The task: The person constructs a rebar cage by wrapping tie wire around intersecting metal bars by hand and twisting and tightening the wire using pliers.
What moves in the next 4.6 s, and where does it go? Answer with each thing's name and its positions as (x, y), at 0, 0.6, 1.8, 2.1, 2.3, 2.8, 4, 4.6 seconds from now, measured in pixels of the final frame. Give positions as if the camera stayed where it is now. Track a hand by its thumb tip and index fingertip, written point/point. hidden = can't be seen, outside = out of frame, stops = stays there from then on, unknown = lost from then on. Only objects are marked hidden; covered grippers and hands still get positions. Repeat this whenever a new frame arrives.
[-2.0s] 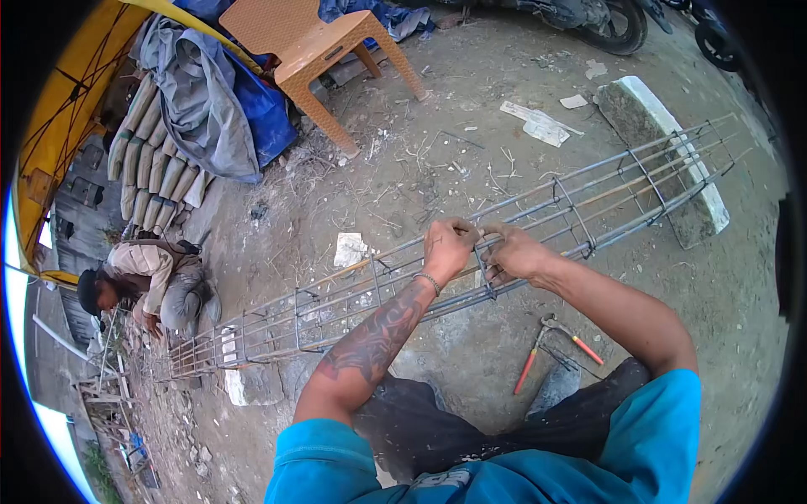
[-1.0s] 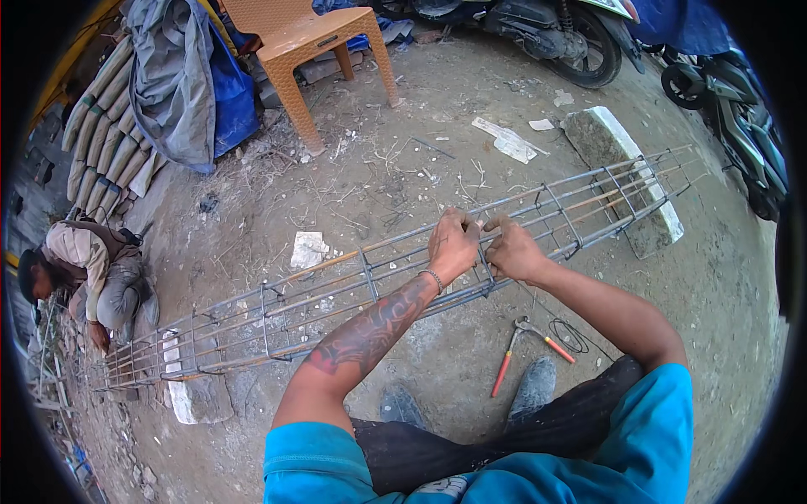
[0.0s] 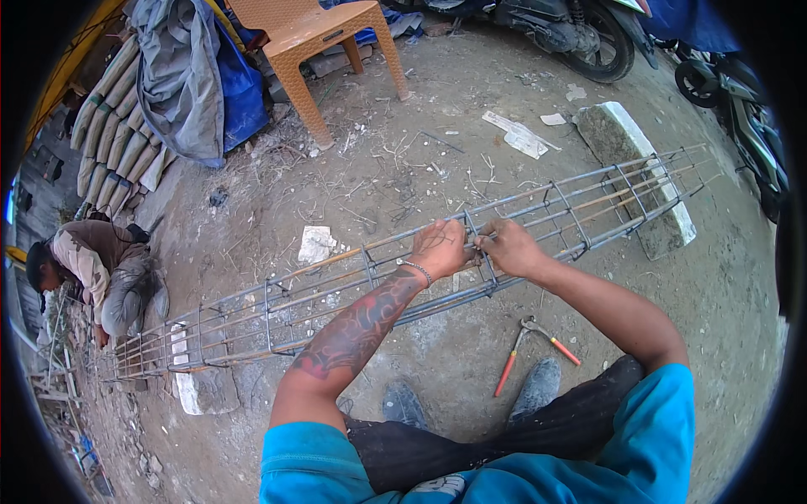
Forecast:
red-handled pliers: (532, 341) (532, 341) (532, 341) (532, 341) (532, 341) (532, 341) (497, 340) (612, 307)
thin tie wire: (541, 302) (565, 326) (546, 296) (550, 285) (516, 127) (428, 141) (393, 157) (447, 141)
left hand: (476, 257)/(454, 249) (478, 231)/(481, 240) (470, 238)/(467, 233) (473, 244)/(476, 237) (467, 237)/(469, 235) (466, 217)/(466, 227) (435, 223)/(437, 235) (474, 219)/(477, 231)
right hand: (478, 243)/(485, 241) (483, 239)/(487, 239) (494, 253)/(494, 254) (499, 219)/(501, 217) (483, 211)/(479, 193) (492, 231)/(490, 218) (488, 356)/(495, 343) (617, 323)/(614, 320)

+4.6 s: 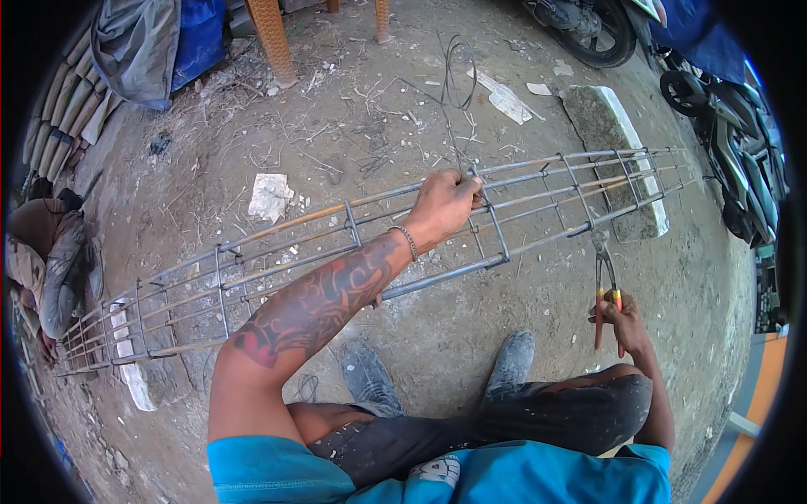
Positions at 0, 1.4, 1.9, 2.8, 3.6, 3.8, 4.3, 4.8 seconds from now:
red-handled pliers: (607, 290) (561, 204) (551, 189) (581, 197) (578, 178) (579, 177) (592, 209) (586, 207)
thin tie wire: (455, 88) (482, 95) (478, 119) (553, 313) (540, 217) (534, 193) (517, 135) hidden
left hand: (476, 180)/(474, 193) (498, 189)/(492, 204) (503, 203)/(496, 210) (570, 218)/(560, 204) (593, 208)/(575, 200) (584, 192)/(572, 178) (579, 237)/(564, 217) (588, 226)/(578, 201)
right hand: (605, 305)/(601, 301) (571, 199)/(579, 218) (599, 209)/(629, 213) (605, 226)/(614, 218) (599, 184)/(600, 166) (619, 200)/(623, 184) (607, 229)/(615, 207) (606, 239)/(611, 207)

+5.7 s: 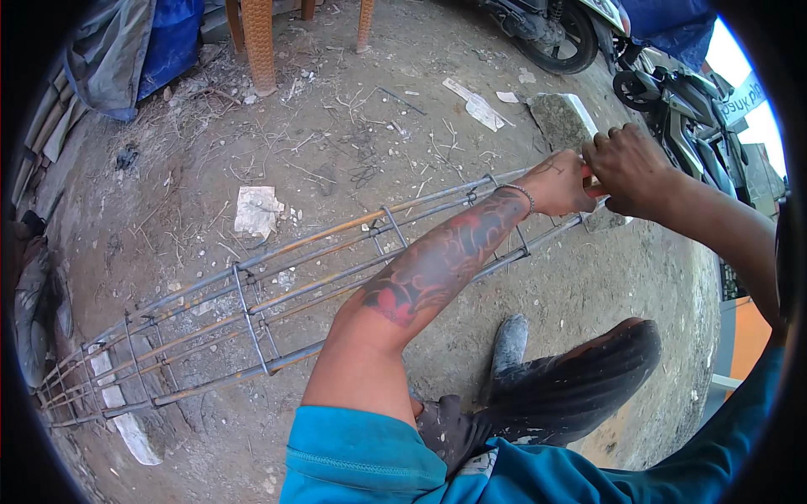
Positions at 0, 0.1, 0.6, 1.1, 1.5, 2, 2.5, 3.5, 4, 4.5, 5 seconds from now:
red-handled pliers: (590, 184) (598, 189) (585, 167) (568, 301) (561, 301) (551, 300) stops
thin tie wire: hidden hidden hidden hidden (510, 213) (546, 230) (545, 284) (549, 242) (489, 171) (490, 183) (474, 184)
left hand: (595, 210)/(582, 194) (596, 197)/(581, 183) (529, 200)/(518, 161) (550, 203)/(538, 207) (534, 182)/(538, 196) (553, 230)/(550, 243) (550, 231)/(552, 237) (493, 173)/(484, 182) (481, 152)/(470, 160) (490, 194)/(486, 179) (465, 192)/(445, 183)
right hand: (602, 190)/(601, 158) (613, 209)/(610, 172) (624, 172)/(621, 151) (588, 321)/(580, 293) (567, 254)/(556, 237) (551, 187)/(538, 193) (524, 192)/(522, 198) (516, 203)/(508, 196) (508, 188)/(498, 181) (492, 183)/(480, 182) (481, 179)/(482, 179)

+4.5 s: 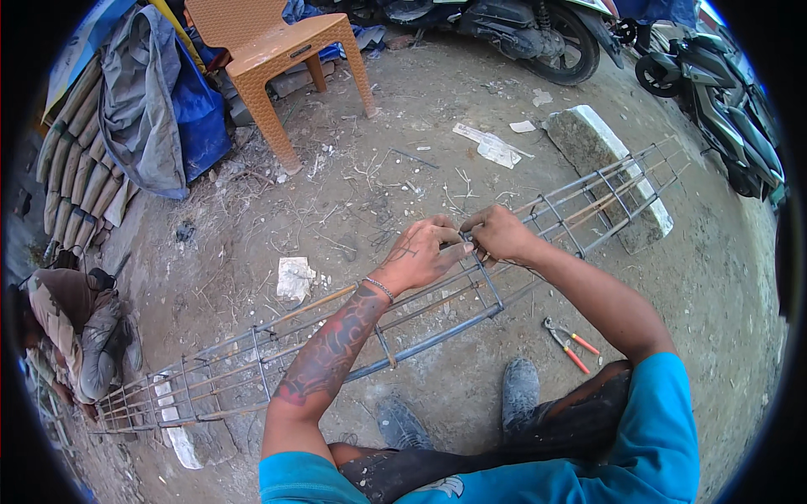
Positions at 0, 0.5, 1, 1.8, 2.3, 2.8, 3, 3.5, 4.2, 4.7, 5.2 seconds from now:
thin tie wire: (469, 239) (461, 240) (461, 233) (462, 234) (470, 229) (485, 191) (477, 180) (448, 182) (432, 197) (426, 196) (408, 204)
left hand: (463, 253)/(460, 237) (456, 249)/(439, 243) (452, 224)/(458, 241) (455, 228)/(449, 236) (454, 232)/(458, 227) (473, 239)/(463, 227) (474, 229)/(460, 225) (456, 215)/(455, 224) (450, 218)/(454, 229) (446, 219)/(449, 231) (432, 220)/(434, 233)
right hand: (475, 237)/(466, 238) (460, 237)/(466, 235) (462, 239)/(465, 233) (467, 243)/(463, 234) (475, 238)/(474, 227) (492, 184)/(480, 205) (494, 158)/(476, 189) (476, 192)/(484, 187) (470, 235)/(472, 228) (513, 236)/(512, 213) (572, 375)/(582, 351)

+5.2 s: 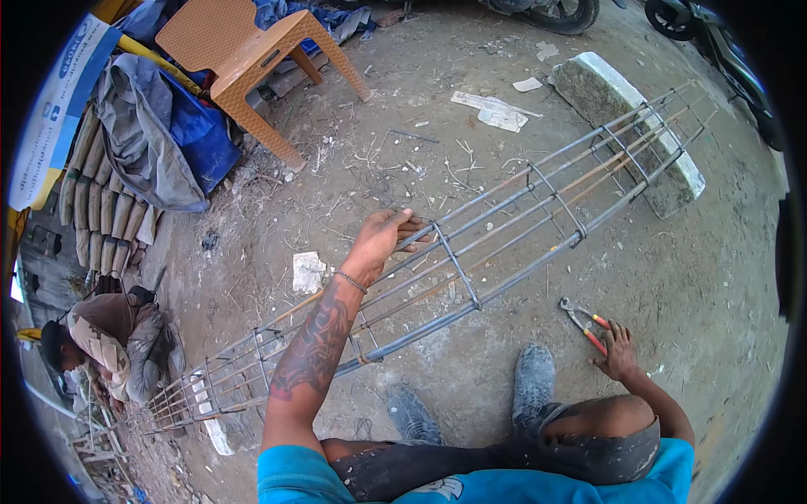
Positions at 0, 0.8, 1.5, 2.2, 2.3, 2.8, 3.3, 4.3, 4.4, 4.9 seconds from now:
red-handled pliers: (589, 325) (588, 322) (589, 246) (440, 185) (439, 184) (430, 180) (422, 182) (387, 168) (375, 179) (367, 175)
thin tie wire: (382, 195) (394, 185) (407, 184) (424, 180) (424, 179) (427, 182) (403, 195) (370, 231) (361, 234) (413, 232)
left hand: (409, 208)/(416, 220) (394, 215)/(401, 227) (430, 209)/(440, 221) (439, 210)/(443, 219) (439, 211)/(443, 219) (436, 211)/(441, 218) (419, 231)/(415, 236) (436, 189)/(436, 172) (421, 206)/(419, 180) (404, 246)/(399, 258)
right hand: (596, 359)/(606, 333) (585, 352)/(591, 341) (627, 279)/(638, 278) (489, 182)/(490, 161) (487, 177)/(487, 157) (463, 155)/(469, 144) (434, 145)/(441, 130) (333, 102)/(357, 121) (332, 110)/(351, 130) (333, 118)/(347, 133)

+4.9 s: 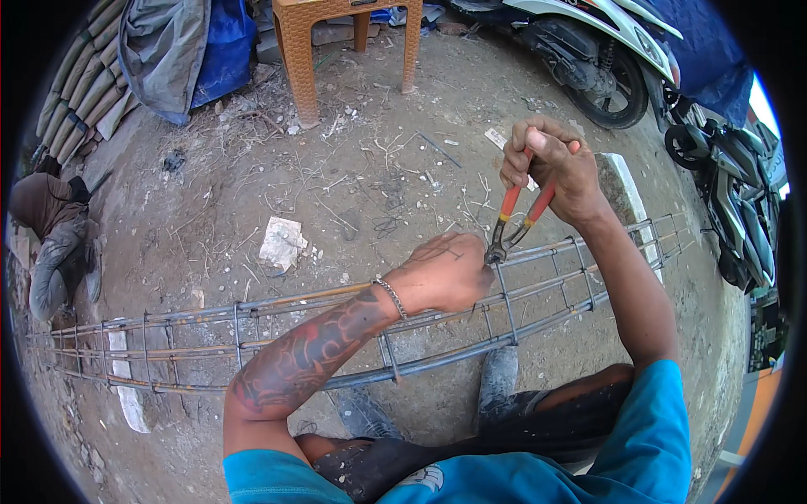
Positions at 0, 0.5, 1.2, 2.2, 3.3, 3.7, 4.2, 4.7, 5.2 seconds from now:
red-handled pliers: (523, 204) (524, 183) (497, 168) (514, 185) (491, 161) (497, 166) (493, 155) (535, 179) (670, 258)
thin tie wire: (492, 262) (511, 270) (514, 234) (502, 249) (503, 248) (503, 247) (505, 247) (507, 247) (631, 311)
left hand: (481, 273)/(462, 280) (549, 211)/(541, 220) (512, 180)/(494, 190) (541, 191)/(528, 198) (508, 174)/(494, 178) (513, 172)/(511, 184) (510, 174)/(493, 169) (554, 220)/(533, 212) (628, 309)/(611, 300)
right hand: (529, 134)/(519, 152) (540, 130)/(515, 165) (479, 121)/(478, 131) (520, 108)/(509, 126) (474, 99)/(480, 121) (481, 89)/(476, 118) (492, 78)/(472, 112) (521, 85)/(499, 108) (711, 193)/(700, 179)

